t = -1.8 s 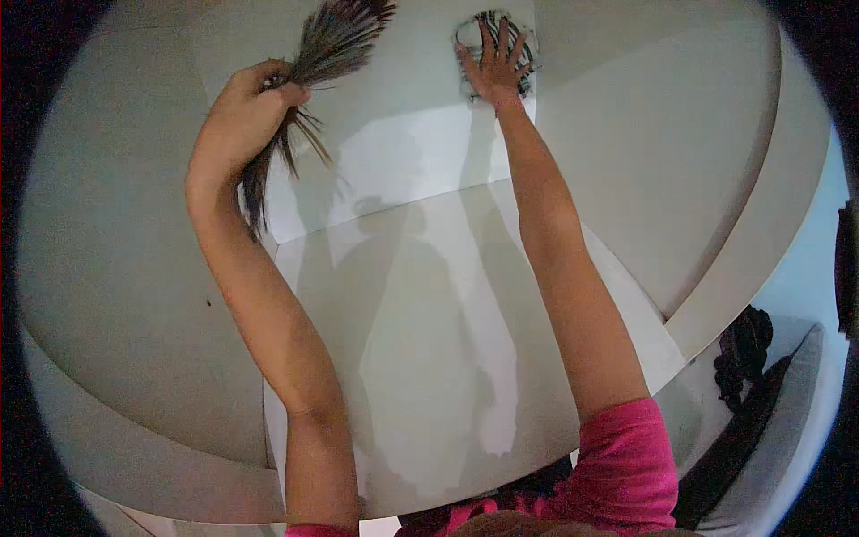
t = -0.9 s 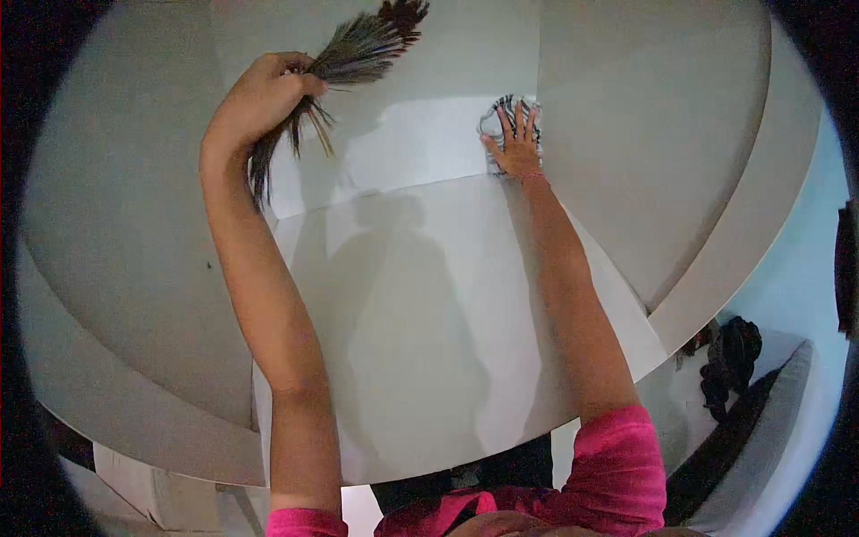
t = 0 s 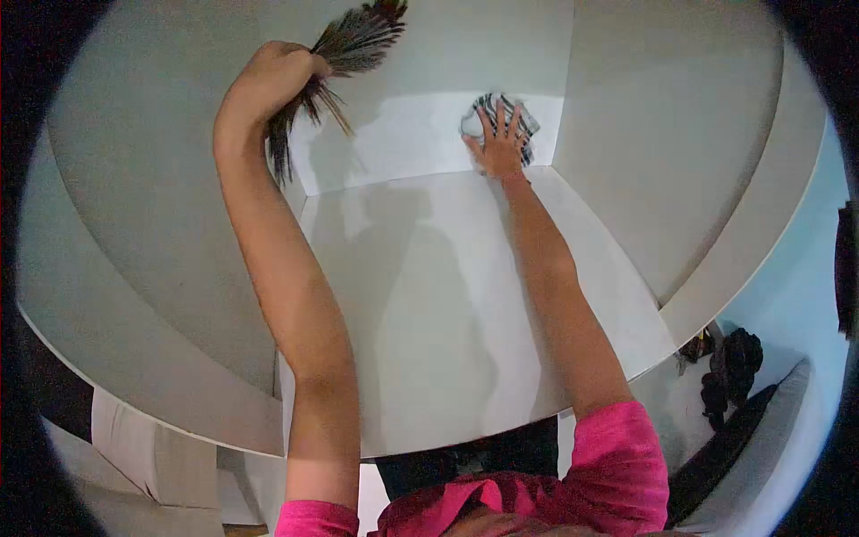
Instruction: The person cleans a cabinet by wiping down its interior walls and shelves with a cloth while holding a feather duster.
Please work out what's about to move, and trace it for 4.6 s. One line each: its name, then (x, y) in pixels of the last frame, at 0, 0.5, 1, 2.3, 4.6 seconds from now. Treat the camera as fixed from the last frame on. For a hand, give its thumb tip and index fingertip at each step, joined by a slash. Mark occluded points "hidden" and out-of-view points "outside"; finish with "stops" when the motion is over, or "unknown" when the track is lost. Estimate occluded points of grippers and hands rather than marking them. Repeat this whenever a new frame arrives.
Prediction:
black and white plaid cloth: (501, 130) (437, 129) (411, 108) (336, 172) (379, 172)
brown feather duster: (314, 68) (303, 62) (250, 78) (254, 77) outside
left hand: (320, 67)/(309, 80) (309, 54)/(305, 61) (256, 73)/(255, 78) (261, 65)/(255, 57) outside
right hand: (462, 137)/(477, 105) (408, 160)/(398, 131) (369, 123)/(379, 90) (315, 206)/(303, 188) (335, 184)/(342, 164)

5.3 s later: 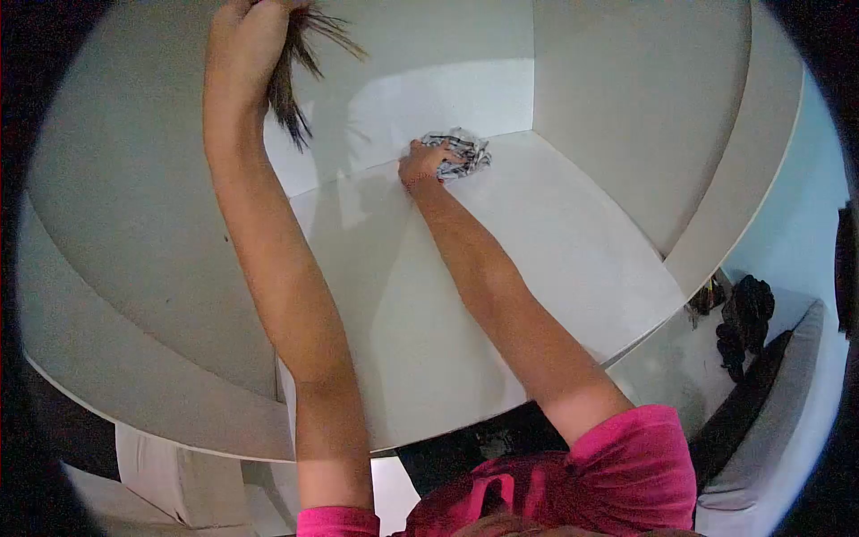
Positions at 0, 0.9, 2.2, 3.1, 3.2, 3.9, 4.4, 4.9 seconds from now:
black and white plaid cloth: (455, 154) (542, 137) (538, 121) (521, 129) (521, 137) (521, 150) (506, 153) (508, 173)
brown feather duster: (295, 34) (341, 47) (420, 85) (387, 71) (374, 72) (385, 94) (381, 95) (395, 96)
left hand: outside (357, 4)/(346, 7) (426, 44)/(410, 37) (407, 43)/(392, 35) (394, 41)/(380, 34) (419, 64)/(395, 46) (417, 69)/(394, 50) (425, 75)/(397, 51)
right hand: (406, 164)/(419, 149) (478, 128)/(516, 120) (526, 105)/(537, 101) (516, 114)/(529, 114) (515, 115)/(528, 117) (518, 130)/(525, 121) (511, 113)/(521, 120) (517, 165)/(528, 143)

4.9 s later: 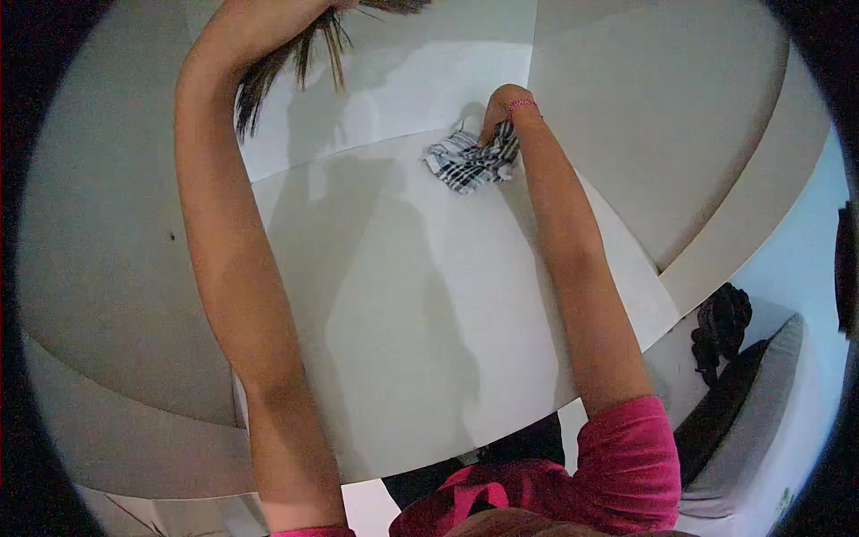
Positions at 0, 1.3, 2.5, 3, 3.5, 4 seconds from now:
black and white plaid cloth: (472, 158) (494, 106) (511, 74) (512, 117) (516, 108) (517, 76)
brown feather duster: (306, 36) (322, 29) (304, 13) (290, 18) (303, 22) (294, 21)
right hand: (484, 148)/(499, 123) (465, 88)/(493, 93) (490, 90)/(508, 59) (482, 119)/(490, 111) (489, 116)/(505, 117) (470, 80)/(503, 52)

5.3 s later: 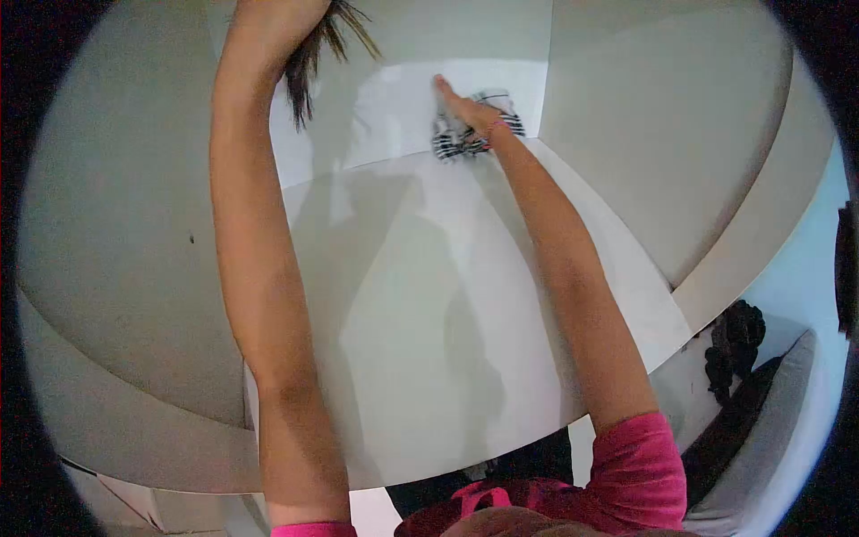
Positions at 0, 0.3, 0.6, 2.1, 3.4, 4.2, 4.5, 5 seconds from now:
black and white plaid cloth: (476, 126) (523, 121) (488, 48) (511, 122) (468, 93) (456, 80) (524, 113) (510, 50)
brown feather duster: (322, 30) (314, 34) (305, 33) (327, 49) (331, 51) (308, 56) (301, 52) (323, 34)
left hand: outside outside outside outside outside outside outside (325, 4)/(313, 0)
right hand: (442, 81)/(465, 96) (485, 81)/(526, 102) (441, 58)/(484, 30) (484, 94)/(527, 104) (425, 115)/(439, 75) (415, 100)/(432, 60) (490, 82)/(528, 80) (461, 68)/(485, 27)

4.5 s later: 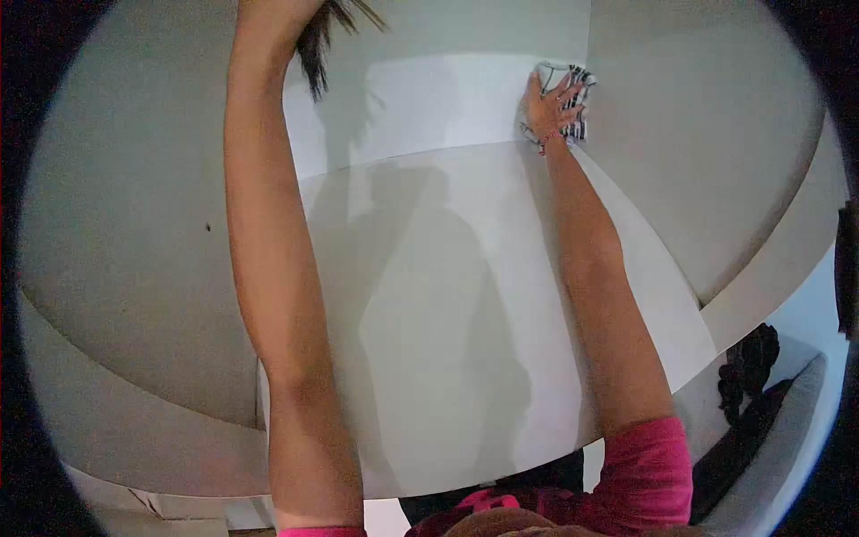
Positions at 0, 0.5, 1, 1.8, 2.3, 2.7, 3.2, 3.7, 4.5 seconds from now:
black and white plaid cloth: (560, 105) (548, 39) (570, 1) outside outside (414, 48) (364, 155) (424, 87) (564, 123)
brown feather duster: (325, 23) (350, 7) outside (314, 8) outside (255, 54) (298, 91) (251, 54) (281, 24)
right hand: (526, 71)/(565, 71) (496, 54)/(522, 14) outside outside outside (258, 52)/(269, 16) (351, 195)/(320, 172) (389, 127)/(392, 84) (547, 80)/(589, 113)

